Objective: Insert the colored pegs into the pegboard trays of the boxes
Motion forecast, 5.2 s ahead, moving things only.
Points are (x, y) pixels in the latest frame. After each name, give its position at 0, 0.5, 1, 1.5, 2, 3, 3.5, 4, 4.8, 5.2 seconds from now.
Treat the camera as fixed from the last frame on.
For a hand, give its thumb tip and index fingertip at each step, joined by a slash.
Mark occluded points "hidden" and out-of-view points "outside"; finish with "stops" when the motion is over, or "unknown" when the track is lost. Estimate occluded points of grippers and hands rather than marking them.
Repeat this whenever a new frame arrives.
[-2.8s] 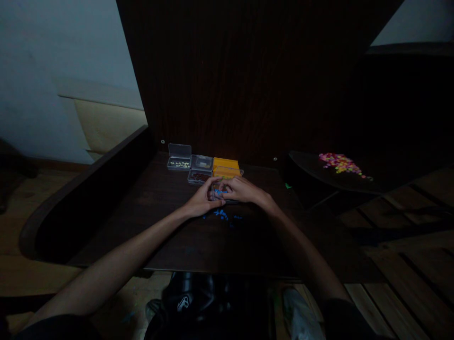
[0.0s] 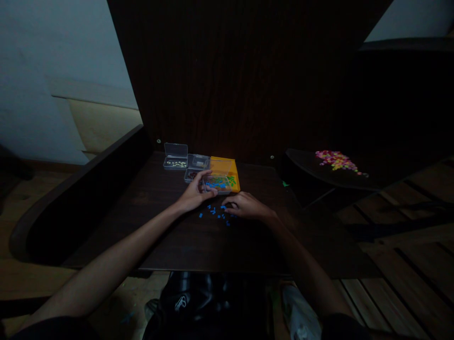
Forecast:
clear plastic box of blue pegs: (216, 184) (216, 184) (216, 184) (216, 184) (217, 184) (223, 195) (226, 198) (219, 188) (216, 185) (216, 185)
left hand: (218, 193)/(213, 173) (218, 194)/(213, 173) (218, 193)/(213, 172) (218, 193)/(213, 173) (218, 194)/(214, 173) (224, 206)/(221, 181) (227, 210)/(226, 186) (220, 199)/(217, 176) (218, 194)/(212, 173) (217, 194)/(212, 173)
right hand: (226, 211)/(222, 207) (226, 209)/(226, 206) (226, 207)/(221, 204) (225, 207)/(223, 206) (228, 207)/(226, 204) (228, 197)/(227, 197) (229, 204)/(225, 201) (227, 202)/(223, 200) (218, 213)/(212, 212) (220, 214)/(213, 214)

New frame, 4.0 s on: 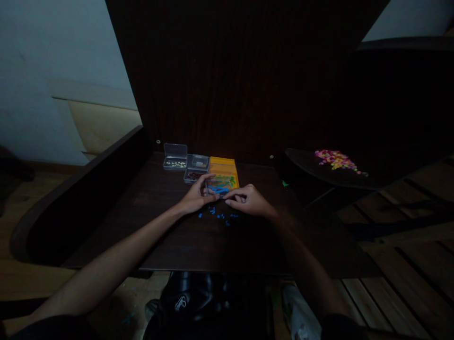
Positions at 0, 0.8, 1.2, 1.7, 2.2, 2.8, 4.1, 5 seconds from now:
right hand: (226, 202)/(223, 200) (218, 213)/(211, 212) (219, 214)/(213, 214) (219, 212)/(213, 210) (216, 209)/(213, 208) (215, 214)/(211, 210) (215, 214)/(215, 209) (215, 194)/(213, 193)

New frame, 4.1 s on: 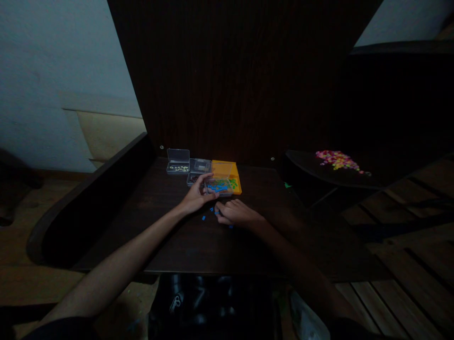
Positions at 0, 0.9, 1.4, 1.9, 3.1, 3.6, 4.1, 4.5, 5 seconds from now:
clear plastic box of blue pegs: (217, 187) (222, 192) (223, 195) (222, 192) (216, 188) (213, 184) stops
left hand: (219, 196)/(214, 176) (223, 205)/(221, 181) (223, 206)/(223, 182) (222, 204)/(221, 181) (219, 198)/(215, 177) (216, 192)/(210, 173) stops
right hand: (219, 217)/(218, 211) (218, 197)/(215, 196) (217, 198)/(213, 196) (217, 196)/(212, 196) (219, 195)/(216, 193) (216, 212)/(211, 212) stops

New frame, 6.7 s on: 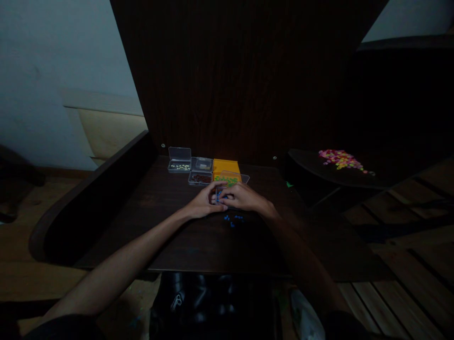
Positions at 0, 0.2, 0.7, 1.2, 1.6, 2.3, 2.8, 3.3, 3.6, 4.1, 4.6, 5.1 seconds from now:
clear plastic box of blue pegs: (228, 195) (227, 195) (224, 190) (216, 182) (219, 185) (225, 194) (225, 193) (224, 191) (224, 191) stops
small blue peg: (205, 217) (205, 217) (205, 217) (205, 217) (205, 217) (205, 217) (205, 217) (205, 217) (205, 217) (205, 217) (205, 218) (219, 204)
left hand: (228, 209)/(227, 184) (227, 208)/(227, 184) (223, 203)/(221, 179) (219, 192)/(212, 172) (221, 197)/(216, 175) (226, 206)/(224, 182) (225, 204)/(223, 181) (225, 203)/(222, 179) (224, 201)/(221, 179) (222, 199)/(219, 178) stops
right hand: (223, 201)/(219, 202) (224, 200)/(218, 201) (224, 210)/(219, 211) (225, 209)/(221, 210) (225, 203)/(223, 203) (228, 195)/(225, 194) (228, 195)/(224, 193) (229, 195)/(222, 193) (230, 193)/(223, 192) (214, 215)/(208, 213) (210, 220)/(204, 215) (221, 205)/(219, 205)

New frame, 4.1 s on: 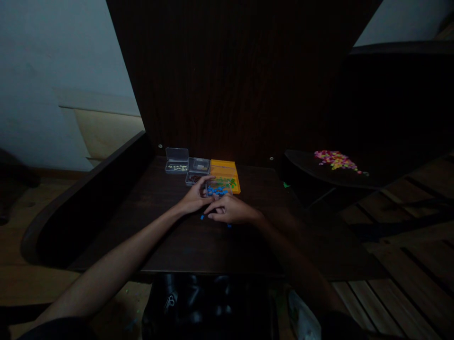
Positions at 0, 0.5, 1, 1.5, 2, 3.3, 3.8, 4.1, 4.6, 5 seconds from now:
small blue peg: (202, 218) (202, 219) (216, 204) hidden hidden hidden hidden hidden hidden hidden
right hand: (211, 216)/(205, 214) (207, 220)/(201, 215) (218, 206)/(216, 205) (231, 191)/(228, 192) (234, 191)/(228, 191) (237, 217)/(236, 217) (240, 216)/(237, 215) (238, 214)/(237, 215) (239, 211)/(238, 212) (241, 216)/(239, 216)

